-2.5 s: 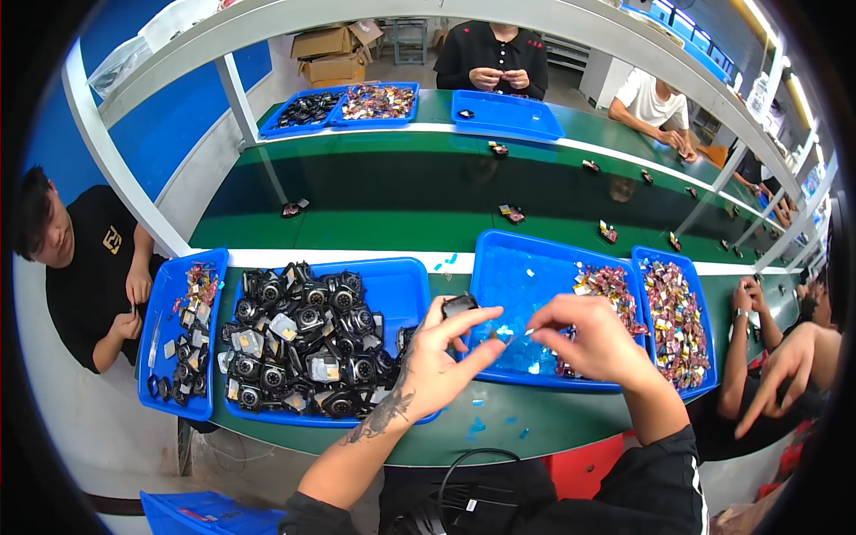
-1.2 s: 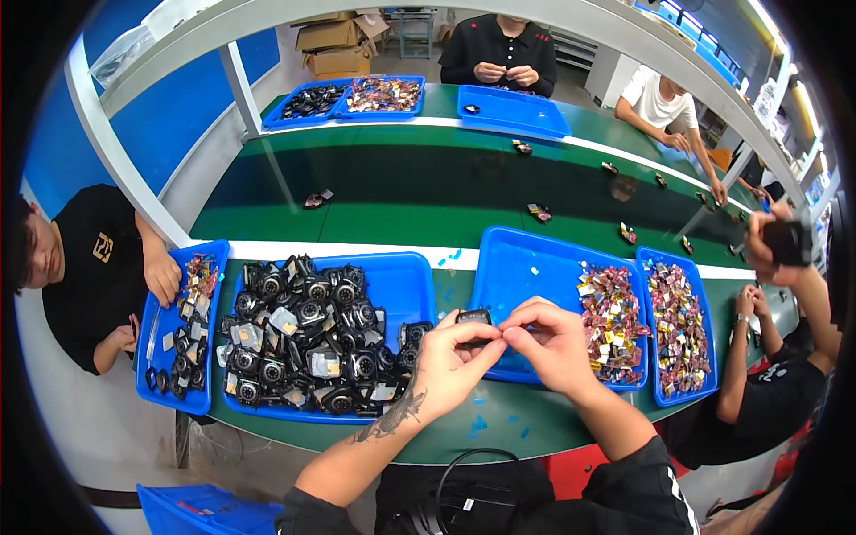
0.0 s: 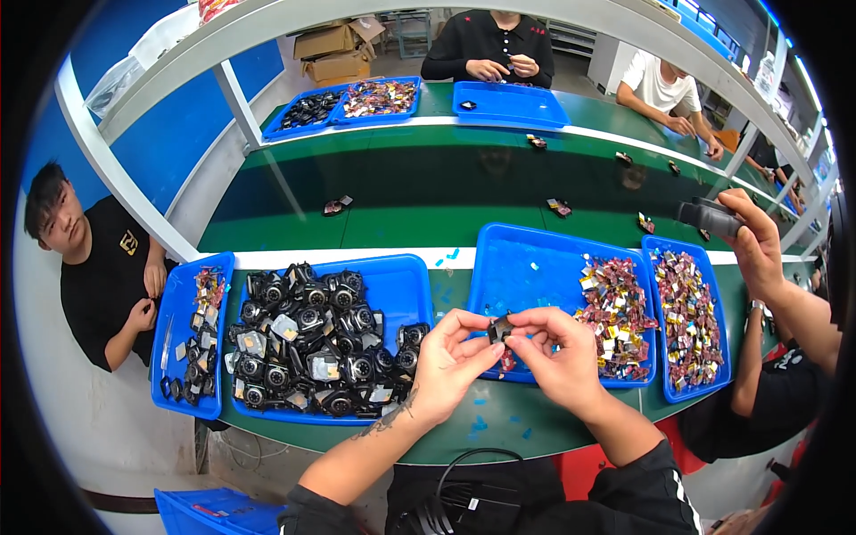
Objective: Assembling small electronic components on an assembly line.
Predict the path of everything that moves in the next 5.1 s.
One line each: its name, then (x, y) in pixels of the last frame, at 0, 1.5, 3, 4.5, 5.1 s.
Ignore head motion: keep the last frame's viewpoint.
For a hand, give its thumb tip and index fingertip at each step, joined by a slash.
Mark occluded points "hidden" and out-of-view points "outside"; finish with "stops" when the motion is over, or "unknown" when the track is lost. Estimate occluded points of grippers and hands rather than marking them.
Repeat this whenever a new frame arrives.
black plastic watch housing: (500, 328) (484, 320) (496, 336) (486, 205) (507, 213)
red circuit board with battery: (507, 357) (487, 352) (514, 339) (485, 211) (550, 214)
black plastic watch housing: hidden hidden hidden (344, 279) (499, 262)
left hand: (496, 345)/(489, 324) (475, 332)/(458, 320) (491, 354)/(505, 319) (369, 311)/(362, 295) (503, 289)/(505, 245)
right hand: (513, 339)/(511, 325) (487, 367)/(507, 345) (517, 342)/(530, 318) (490, 208)/(497, 190) (507, 244)/(496, 228)

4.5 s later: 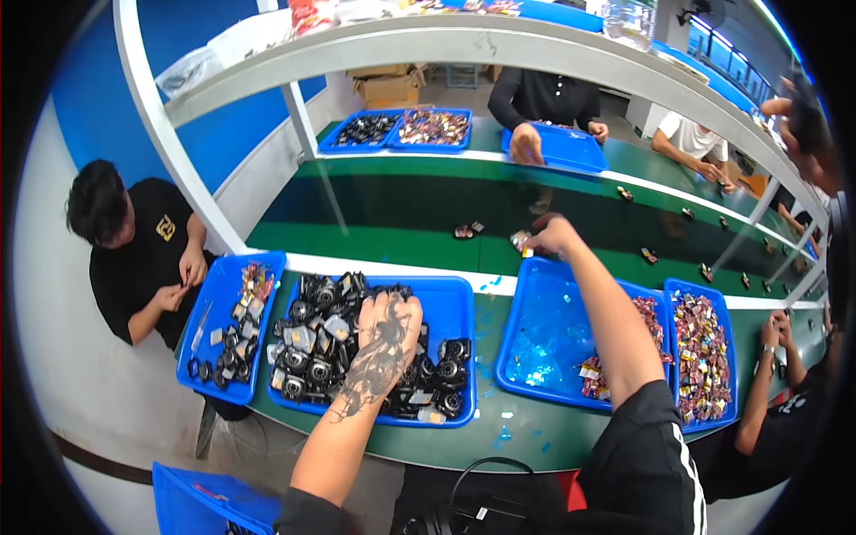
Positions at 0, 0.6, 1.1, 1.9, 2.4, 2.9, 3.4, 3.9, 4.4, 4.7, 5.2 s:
black plastic watch housing: (523, 241) (644, 260) stops
red circuit board with battery: (523, 246) (585, 250) stops
black plastic watch housing: (393, 292) (538, 288) (515, 323) (524, 346) (512, 356) (517, 358) (506, 362) (512, 361) (502, 338) (510, 335) (534, 340)
red circuit board with battery: hidden hidden hidden (549, 374) (542, 370) (547, 354) (538, 353) (536, 366) (516, 360) (524, 364) (540, 361)
left hand: (411, 324)/(408, 308) (539, 312)/(545, 273) (520, 328)/(519, 323) (540, 349)/(541, 334) (539, 359)/(535, 350) (536, 361)/(548, 347) (536, 365)/(535, 358) (537, 365)/(537, 362) (503, 337)/(495, 323) (507, 339)/(500, 327) (531, 359)/(531, 332)
right hand: (527, 243)/(534, 228) (546, 274)/(537, 260) (597, 359)/(594, 342) (544, 361)/(558, 347) (553, 342)/(547, 335) (555, 343)/(561, 342) (547, 351)/(552, 346) (542, 355)/(531, 347) (525, 365)/(517, 357) (525, 365)/(517, 353) (545, 349)/(548, 341)

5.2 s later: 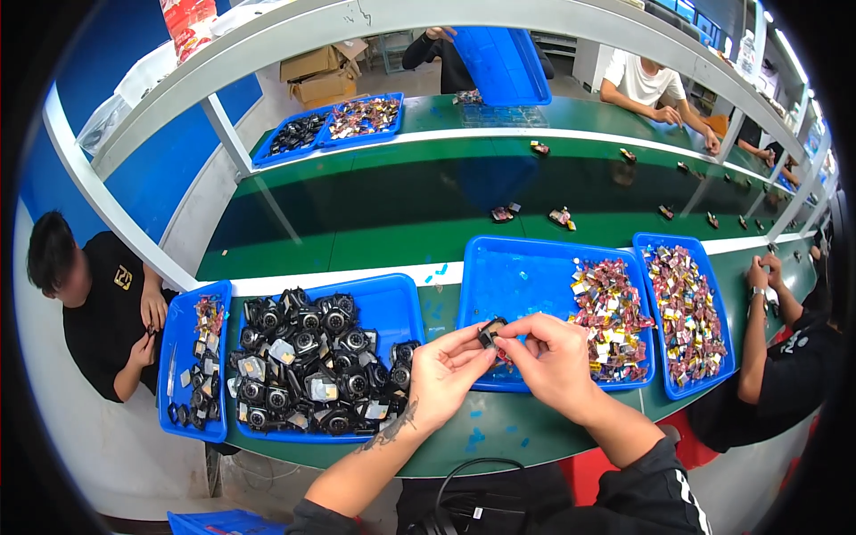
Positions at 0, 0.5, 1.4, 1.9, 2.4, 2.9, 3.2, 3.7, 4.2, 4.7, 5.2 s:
black plastic watch housing: (492, 332) (501, 336) (480, 332) (486, 344) (499, 338) (498, 339) (494, 336) (476, 288) (482, 224) (470, 232) (470, 232)
red circuit board with battery: (503, 354) (501, 358) (499, 352) (505, 359) (505, 363) (504, 367) (500, 358) (485, 306) (482, 228) (476, 234) (476, 234)
black plastic watch housing: hidden hidden hidden hidden hidden hidden hidden hidden (345, 303) (462, 303) (449, 320)
left hand: (492, 353)/(490, 322) (493, 358)/(495, 327) (472, 354)/(495, 334) (490, 362)/(495, 348) (495, 359)/(499, 337) (465, 353)/(463, 333) (487, 357)/(482, 334) (468, 336)/(460, 297) (342, 322)/(333, 309) (470, 324)/(456, 265) (440, 307)/(439, 297)
right hand: (506, 341)/(507, 332) (503, 348)/(511, 342) (511, 347)/(507, 337) (515, 343)/(514, 343) (511, 353)/(517, 327) (490, 346)/(494, 311) (499, 349)/(506, 312) (498, 292)/(494, 257) (484, 226)/(499, 208) (475, 296)/(476, 292) (508, 331)/(514, 320)

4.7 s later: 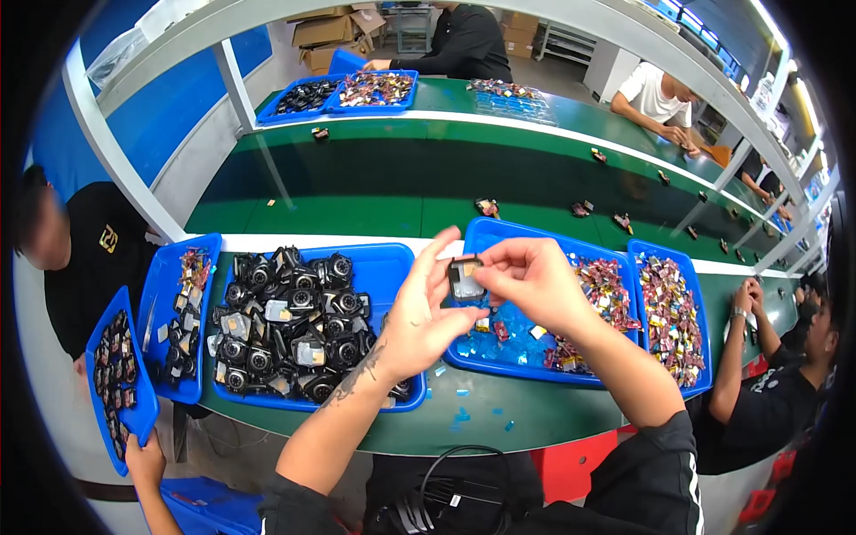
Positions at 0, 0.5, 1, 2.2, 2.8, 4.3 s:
black plastic watch housing: (465, 277) (444, 293) (457, 304) (456, 315) (471, 302) (498, 317)
red circuit board with battery: (495, 329) (499, 328) (501, 328) (496, 320) (490, 323) (490, 352)
left hand: (473, 298)/(465, 238) (441, 280)/(439, 270) (494, 340)/(491, 328) (481, 330)/(482, 321) (474, 322)/(467, 279) (484, 334)/(494, 300)
right hand: (478, 272)/(477, 269) (499, 314)/(506, 304) (504, 325)/(503, 323) (501, 323)/(494, 307) (502, 319)/(501, 315) (496, 325)/(521, 308)

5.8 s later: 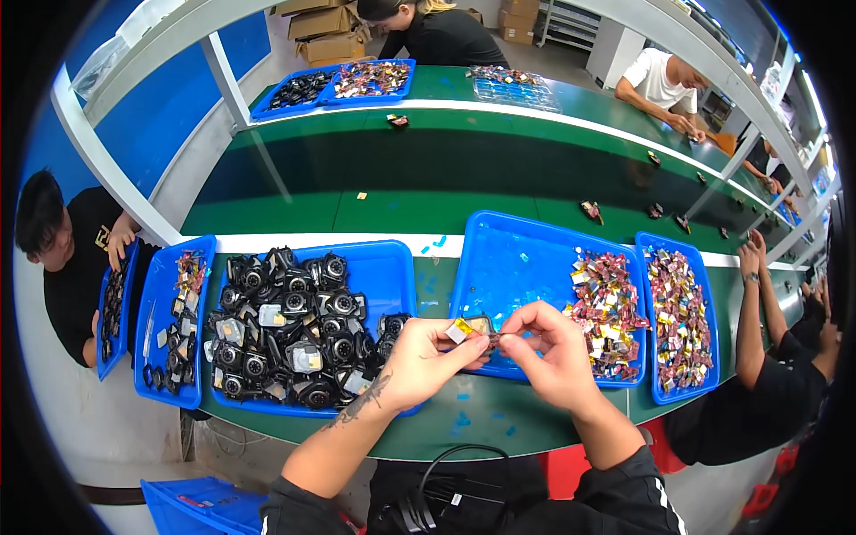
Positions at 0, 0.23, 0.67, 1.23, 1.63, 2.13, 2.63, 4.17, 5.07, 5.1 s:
black plastic watch housing: (476, 330) (482, 326) (480, 325) (452, 198) (478, 211) stops
red circuit board with battery: (479, 336) (478, 334) (474, 334) (443, 201) (471, 210) stops
black plastic watch housing: hidden hidden hidden hidden (347, 253) (453, 293) (454, 300) (442, 298) (482, 283) (482, 283)
red circuit board with battery: hidden hidden hidden hidden hidden hidden (542, 317) (499, 321) (517, 303) (518, 302)
left hand: (481, 344)/(489, 340) (484, 342)/(495, 313) (487, 341)/(487, 298) (355, 282)/(363, 253) (340, 256)/(342, 247) (459, 283)/(469, 283) (463, 298)/(457, 292) (487, 328)/(483, 306) (507, 314)/(505, 308) (508, 315)/(506, 308)
right hand: (501, 344)/(505, 332) (496, 341)/(513, 319) (496, 338)/(515, 315) (472, 209)/(483, 187) (495, 197)/(504, 183) (575, 328)/(575, 315) (554, 318)/(555, 306) (503, 304)/(498, 309) (522, 290)/(525, 296) (523, 289)/(526, 295)

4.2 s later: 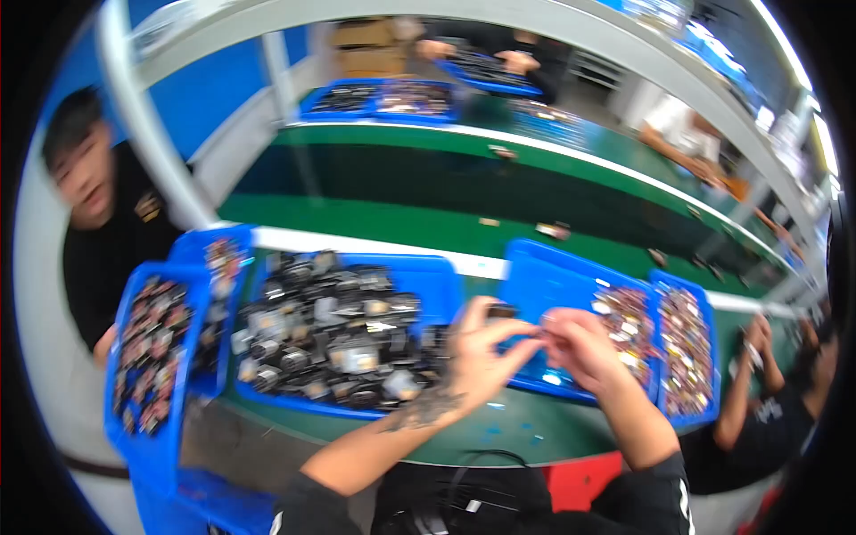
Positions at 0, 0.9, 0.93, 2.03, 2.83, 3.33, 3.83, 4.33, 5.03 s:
black plastic watch housing: (500, 314) (533, 305) (533, 305) (540, 319) (535, 324) (540, 322) (542, 326) (544, 313) (530, 326)
red circuit board with battery: (546, 341) (564, 326) (564, 325) (567, 332) (536, 349) (535, 349) (533, 348) (537, 345) (546, 339)
left hand: (537, 345)/(537, 325) (553, 336)/(550, 330) (554, 337)/(552, 330) (560, 342)/(558, 338) (529, 338)/(532, 301) (530, 342)/(538, 312) (529, 335)/(538, 308) (535, 322)/(536, 299) (529, 346)/(542, 324)
right hand: (552, 326)/(546, 330) (570, 315)/(572, 321) (571, 314)/(573, 320) (575, 326)/(571, 317) (545, 341)/(546, 328) (542, 337)/(544, 327) (540, 335)/(566, 329) (538, 355)/(540, 348) (561, 332)/(553, 330)

